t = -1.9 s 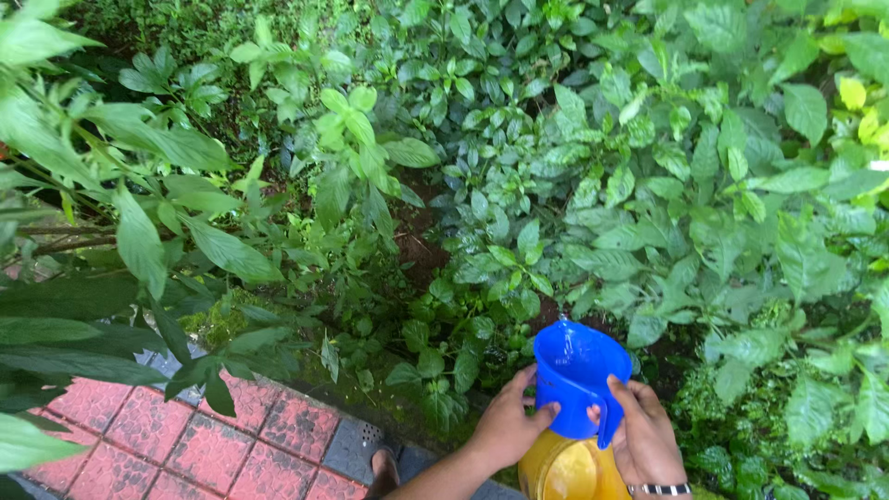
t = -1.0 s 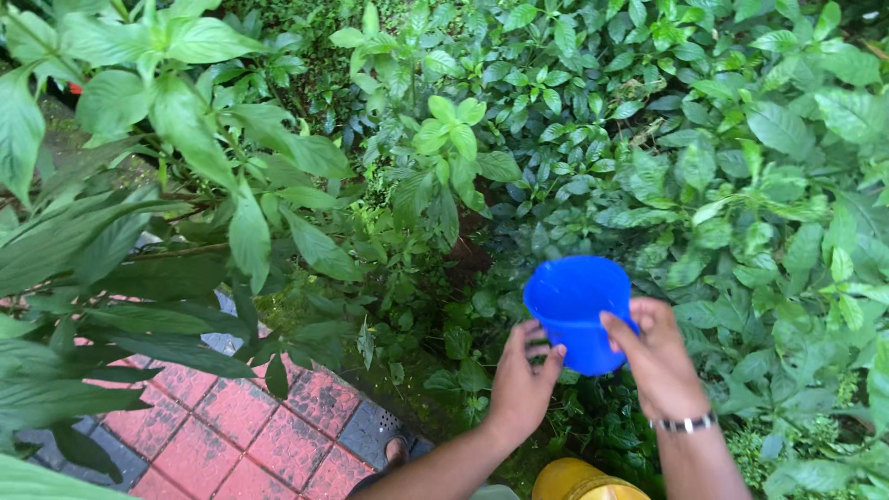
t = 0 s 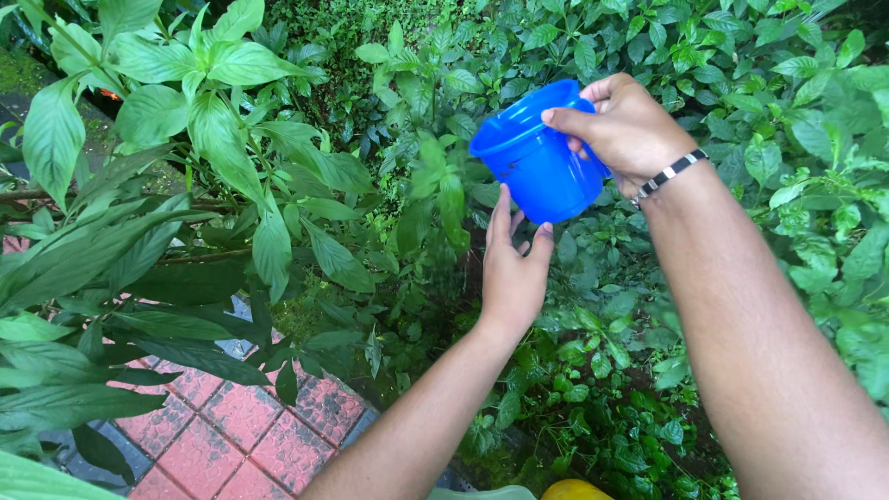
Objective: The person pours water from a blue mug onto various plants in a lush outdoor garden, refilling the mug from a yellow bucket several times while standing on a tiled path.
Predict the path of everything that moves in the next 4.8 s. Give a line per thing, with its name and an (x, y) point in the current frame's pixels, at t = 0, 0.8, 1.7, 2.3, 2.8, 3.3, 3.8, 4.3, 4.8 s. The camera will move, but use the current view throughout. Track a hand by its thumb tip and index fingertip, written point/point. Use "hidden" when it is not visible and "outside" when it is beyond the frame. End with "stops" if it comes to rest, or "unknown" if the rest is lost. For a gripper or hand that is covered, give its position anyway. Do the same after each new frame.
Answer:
blue plastic mug: (542, 154) (499, 211) (458, 230) (582, 366) (586, 379) (520, 339) (403, 256) (420, 269) (563, 381)
left hand: (550, 227)/(500, 184) (520, 304)/(469, 252) (481, 318)/(426, 267) (567, 432)/(550, 382) (561, 426)/(557, 400) (510, 391)/(504, 359) (397, 307)/(404, 284) (405, 317)/(418, 300) (533, 422)/(528, 393)
right hand: (549, 119)/(576, 102) (500, 184)/(523, 160) (456, 199)/(481, 181) (597, 364)/(618, 352) (595, 376)/(622, 363) (518, 325)/(549, 303) (399, 247)/(429, 213) (421, 263)/(450, 230) (575, 376)/(600, 355)

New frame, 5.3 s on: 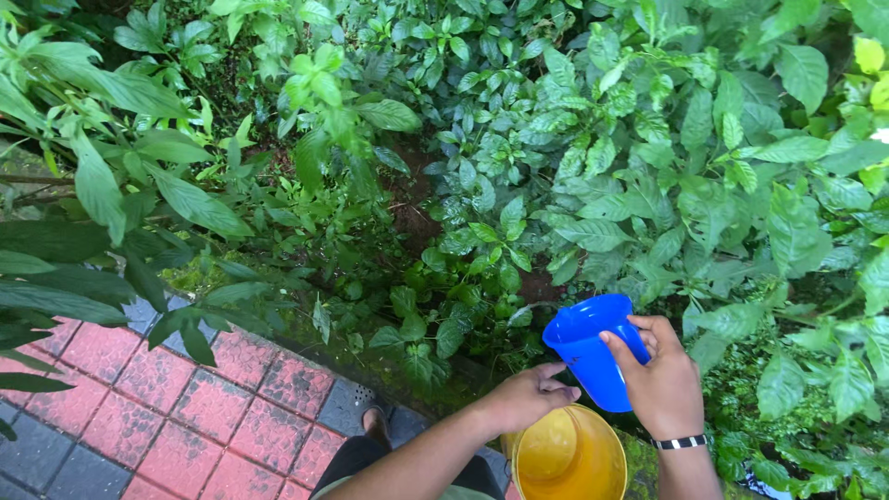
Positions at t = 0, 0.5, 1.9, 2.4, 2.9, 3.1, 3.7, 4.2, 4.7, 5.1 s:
blue plastic mug: (597, 349) (570, 329) (513, 330) (534, 370) (503, 330) (472, 316) (316, 188) (315, 127) (493, 278) (576, 443)
left hand: (577, 395)/(562, 364) (551, 376)/(540, 349) (498, 377)/(494, 347) (514, 415)/(520, 386) (491, 381)/(491, 350) (466, 373)/(463, 341) (352, 265)/(335, 223) (329, 207)/(317, 182) (487, 353)/(470, 313) (518, 473)/(512, 440)
right hand: (607, 337)/(633, 323) (576, 317)/(601, 299) (523, 322)/(552, 309) (547, 362)/(580, 353) (507, 316)/(538, 301) (476, 300)/(505, 282) (293, 162)/(319, 135) (251, 105)/(272, 70) (501, 294)/(535, 269) (586, 473)/(612, 470)

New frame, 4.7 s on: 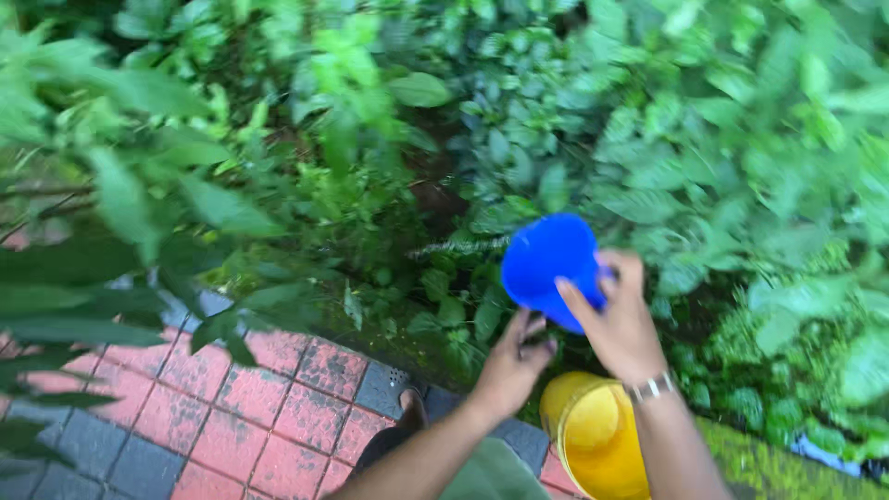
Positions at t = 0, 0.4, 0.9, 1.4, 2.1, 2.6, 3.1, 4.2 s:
blue plastic mug: (554, 271) (640, 417) (591, 419) (604, 424) (582, 424) (634, 449) (651, 396) (544, 295)
yellow plastic bucket: (599, 436) (599, 436) (615, 422) (606, 401) (607, 377) (623, 362) stops
left hand: (549, 345)/(524, 302) (582, 451)/(571, 417) (571, 433)/(546, 417) (548, 428)/(543, 420) (558, 431)/(549, 419) (590, 452)/(580, 425) (628, 416)/(607, 386) (535, 324)/(519, 307)
right hand: (565, 287)/(600, 257) (654, 447)/(681, 441) (595, 431)/(617, 412) (583, 426)/(593, 421) (590, 440)/(595, 438) (656, 471)/(664, 476) (677, 414)/(687, 417) (565, 292)/(576, 300)

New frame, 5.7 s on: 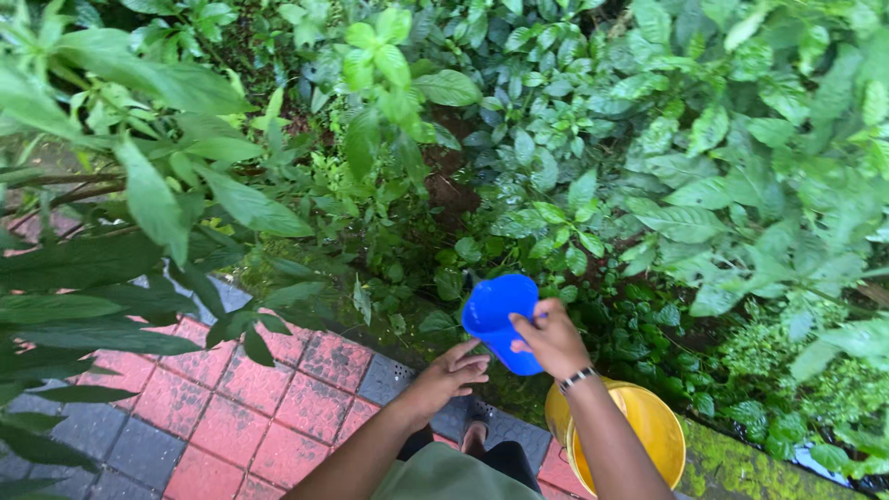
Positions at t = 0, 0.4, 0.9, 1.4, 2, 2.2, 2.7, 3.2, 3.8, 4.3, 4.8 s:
blue plastic mug: (506, 321) (477, 301) (554, 348) (516, 370) (529, 383) (546, 389) (543, 359) (584, 291) (584, 393) (515, 345) (608, 389)
left hand: (479, 367)/(476, 340) (461, 357)/(452, 327) (538, 389)/(533, 361) (501, 406)/(498, 389) (514, 418)/(515, 405) (532, 422)/(533, 410) (529, 393)/(525, 374) (575, 342)/(539, 287) (562, 424)/(549, 392) (506, 369)/(484, 344) (590, 411)/(570, 377)
right hand: (514, 315)/(535, 314) (490, 307)/(509, 301) (568, 352)/(586, 351) (524, 368)/(544, 367) (535, 386)/(557, 382) (555, 390)/(576, 388) (552, 350)/(571, 354) (606, 276)/(627, 279) (606, 388)/(615, 388) (531, 328)/(540, 331) (630, 379)/(639, 378)

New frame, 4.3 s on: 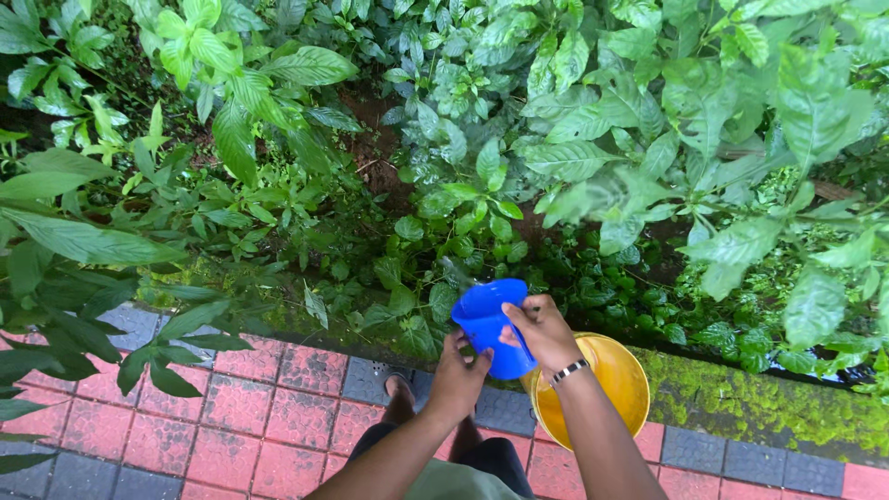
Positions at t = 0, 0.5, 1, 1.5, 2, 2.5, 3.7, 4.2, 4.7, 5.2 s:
blue plastic mug: (496, 326) (598, 355) (539, 353) (593, 369) (626, 393) (603, 405) (563, 394) (634, 461) (580, 437) (491, 437)
yellow plastic bucket: (590, 392) (590, 392) (590, 392) (590, 392) (590, 392) (622, 420) (594, 418) (600, 436) stops
left hand: (490, 353)/(467, 330) (582, 381)/(561, 348) (528, 375)/(512, 356) (582, 388)/(563, 366) (598, 433)/(589, 392) (558, 473)/(570, 458) (558, 484)/(565, 465) (591, 489)/(577, 448) (546, 468)/(547, 445) (457, 468)/(462, 445)
right hand: (508, 307)/(520, 308) (617, 342)/(628, 339) (546, 327)/(562, 328) (596, 334)/(614, 347) (654, 416)/(660, 414) (597, 405)/(617, 403) (572, 420)/(579, 421) (656, 485)/(669, 490) (607, 453)/(619, 458) (506, 445)/(525, 451)

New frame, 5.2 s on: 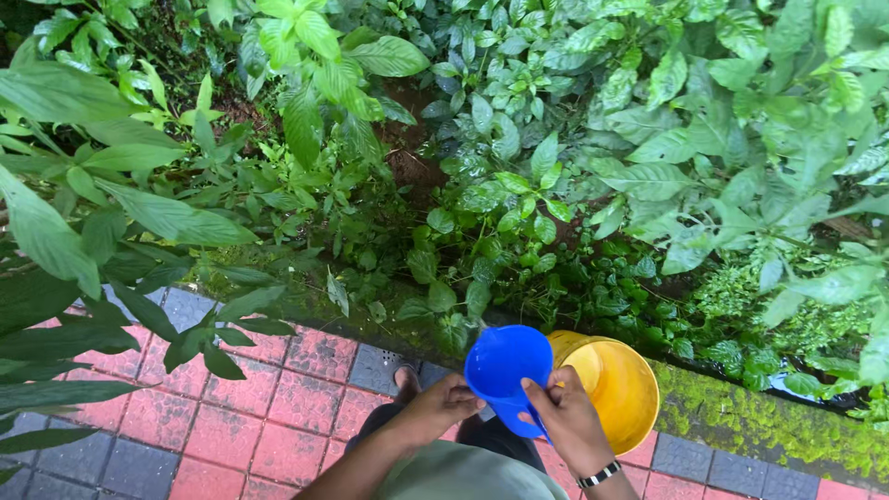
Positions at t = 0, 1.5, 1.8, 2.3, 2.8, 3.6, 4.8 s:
blue plastic mug: (511, 376) (473, 326) (507, 340) (532, 355) (476, 335) (451, 313) (498, 343)
left hand: (479, 403)/(481, 386) (453, 358)/(453, 346) (484, 369)/(486, 354) (513, 371)/(513, 367) (456, 358)/(460, 351) (431, 341)/(435, 332) (473, 357)/(474, 359)
right hand: (528, 382)/(544, 388) (480, 340)/(501, 332) (520, 356)/(538, 349) (547, 360)/(562, 357) (482, 332)/(499, 328) (456, 313)/(475, 308) (505, 333)/(522, 333)

